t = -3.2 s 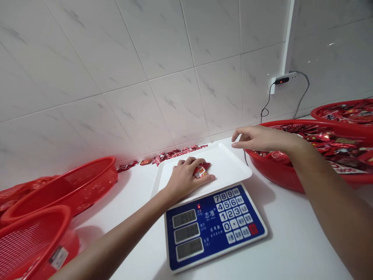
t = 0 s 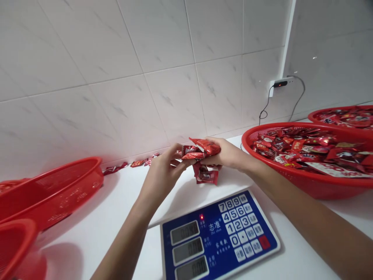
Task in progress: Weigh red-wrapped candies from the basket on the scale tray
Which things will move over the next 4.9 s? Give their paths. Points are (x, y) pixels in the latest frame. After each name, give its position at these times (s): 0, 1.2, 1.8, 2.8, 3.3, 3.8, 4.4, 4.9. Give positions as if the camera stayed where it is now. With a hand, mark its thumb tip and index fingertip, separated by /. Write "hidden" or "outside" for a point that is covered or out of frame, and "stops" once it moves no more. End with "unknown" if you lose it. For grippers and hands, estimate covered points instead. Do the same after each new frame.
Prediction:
large red snack packet: (205, 145) (229, 119) (239, 108) (240, 111) (227, 124) (216, 133) (220, 131) (218, 134)
small red candy with white print: hidden hidden hidden (188, 176) (176, 179) stops
maroon candy with gold print: (192, 152) (210, 130) (212, 124) (213, 126) (198, 142) (196, 144) (190, 183) (190, 183)
red and white floral candy packet: hidden (231, 139) (234, 135) (228, 144) (218, 159) (215, 164) (224, 155) (222, 157)
left hand: (195, 158)/(188, 158) (253, 197)/(251, 176) (222, 176)/(230, 176) (179, 168)/(177, 176) (198, 152)/(195, 150) (196, 153)/(197, 155) (183, 155)/(181, 161) (189, 154)/(189, 159)
right hand: (202, 166)/(199, 152) (218, 133)/(217, 124) (222, 126)/(226, 120) (216, 129)/(217, 125) (205, 146)/(204, 140) (203, 157)/(196, 145) (210, 147)/(203, 137) (210, 151)/(199, 137)

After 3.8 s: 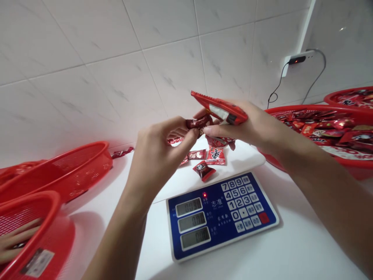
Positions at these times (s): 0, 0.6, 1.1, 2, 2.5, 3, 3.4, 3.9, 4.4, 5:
large red snack packet: (220, 109) (225, 109) (222, 113) (223, 101) (225, 101) (225, 102) stops
maroon candy with gold print: (198, 122) (192, 162) stops
red and white floral candy packet: (218, 141) (227, 134) (225, 136) (202, 137) (196, 141) (196, 141) (196, 140) (194, 136) (208, 155) (208, 155)
left hand: (198, 132)/(200, 135) (185, 135)/(183, 143) (191, 134)/(191, 139) (204, 142)/(199, 148) (201, 137)/(191, 149) (199, 136)/(191, 148) (199, 134)/(193, 144) (197, 136)/(195, 135) (199, 131)/(191, 127) (200, 128)/(193, 127)
right hand: (205, 135)/(198, 123) (213, 127)/(206, 116) (213, 131)/(202, 117) (201, 120)/(193, 109) (208, 120)/(201, 106) (208, 121)/(202, 108) (207, 123)/(200, 110) (205, 124)/(199, 112) (209, 120)/(203, 109) (208, 122)/(202, 109)

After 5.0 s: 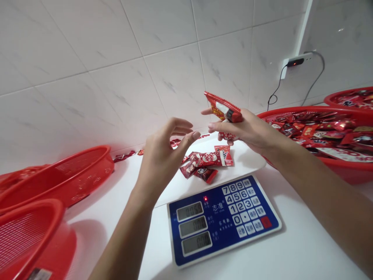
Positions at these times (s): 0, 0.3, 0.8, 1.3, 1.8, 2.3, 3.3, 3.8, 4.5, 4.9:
large red snack packet: (223, 108) (223, 107) (219, 116) (204, 139) (198, 152) stops
small red candy with white print: (185, 160) (185, 160) (185, 160) (181, 161) (179, 162) (176, 163) (172, 161) (200, 133) (215, 122) (214, 121)
maroon candy with gold print: (189, 167) (189, 167) (189, 167) (189, 167) (189, 167) (189, 167) (189, 167) (189, 167) (191, 169) (182, 162)
left hand: (199, 133)/(193, 131) (200, 133)/(194, 131) (198, 133)/(191, 130) (199, 143)/(202, 140) (186, 159)/(190, 155) (179, 164)/(178, 165) (174, 161)/(175, 164) (200, 138)/(192, 141) (190, 167)/(189, 159) (189, 164)/(180, 161)
right hand: (207, 126)/(202, 113) (208, 126)/(201, 113) (206, 135)/(200, 122) (203, 158)/(190, 141) (207, 140)/(200, 133) (205, 143)/(199, 136) (200, 142)/(196, 138) (189, 142)/(192, 141) (204, 124)/(211, 128) (206, 123)/(212, 125)

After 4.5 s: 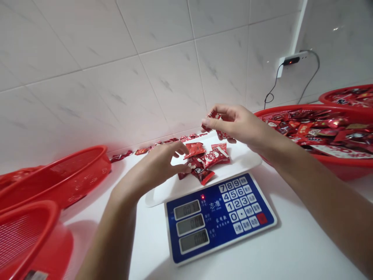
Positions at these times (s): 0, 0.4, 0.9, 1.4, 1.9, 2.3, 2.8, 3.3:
bright red square candy packet: (220, 150) (220, 150) (220, 150) (220, 150) (220, 150) (220, 150) (226, 155) (213, 145)
red and black candy: (203, 175) (203, 175) (203, 175) (203, 175) (202, 180) (194, 169) (196, 180) (193, 172)
small red candy with white print: (210, 121) (210, 120) (208, 123) (206, 123) (239, 88) (239, 88) (236, 89) (230, 97)
maroon candy with gold print: (188, 168) (179, 161) (181, 157) (190, 137) (219, 105) (219, 106) (216, 108) (212, 113)
red and white floral candy packet: (213, 158) (213, 158) (213, 158) (213, 158) (212, 158) (197, 149) (211, 158) (198, 144)
red candy packet with white emblem: (226, 135) (227, 134) (226, 137) (236, 126) (246, 113) (249, 114) (247, 115) (242, 120)
left hand: (187, 166)/(186, 158) (186, 164)/(177, 160) (184, 161)/(177, 155) (199, 143)/(190, 124) (220, 165)/(221, 147) (200, 153)/(197, 144) (228, 165)/(223, 148) (210, 146)/(203, 147)
right hand: (200, 123)/(207, 127) (202, 122)/(208, 123) (199, 126)/(206, 127) (194, 129)/(199, 129) (220, 91)/(225, 97) (221, 94)/(224, 98) (218, 95)/(223, 101) (215, 101)/(219, 106)

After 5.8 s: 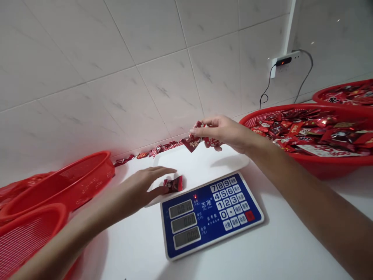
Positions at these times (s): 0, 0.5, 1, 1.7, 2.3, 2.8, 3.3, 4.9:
small red candy with white print: (198, 128) (202, 130) (193, 146) (185, 155) hidden hidden hidden hidden
maroon candy with gold print: (191, 142) (176, 159) stops
red candy packet with white emblem: (213, 142) (216, 142) (204, 142) (205, 154) (190, 147) (186, 147) (169, 144) (189, 161)
small red patterned candy: hidden hidden hidden hidden hidden (191, 158) (192, 158) (200, 161)
right hand: (187, 135)/(191, 139) (190, 137)/(198, 139) (188, 149)/(193, 148) (184, 151)/(187, 156) (177, 152)/(183, 153) (184, 159)/(183, 155) (195, 166)/(196, 165) (204, 135)/(200, 132)

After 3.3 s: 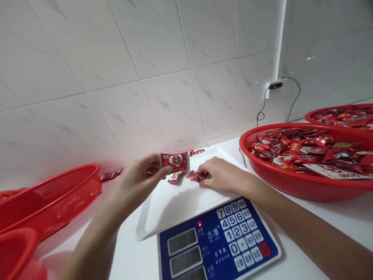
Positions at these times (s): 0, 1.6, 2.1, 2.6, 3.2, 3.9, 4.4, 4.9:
red candy packet with white emblem: (175, 162) (195, 180) (189, 187) stops
small red patterned candy: (197, 177) (206, 180) stops
orange-red snack packet: hidden hidden hidden hidden (201, 154) (208, 152) (204, 157) (204, 161)
small pink and red candy: hidden hidden hidden hidden (184, 162) (186, 161) (188, 173) (181, 178)
left hand: (174, 166)/(169, 171) (183, 174)/(182, 173) (154, 154)/(153, 156) (171, 166)/(171, 168) (192, 166)/(191, 163) (179, 166)/(179, 171) (193, 170)/(187, 173) (187, 163)/(186, 164)
right hand: (199, 185)/(199, 183) (210, 151)/(205, 147) unknown

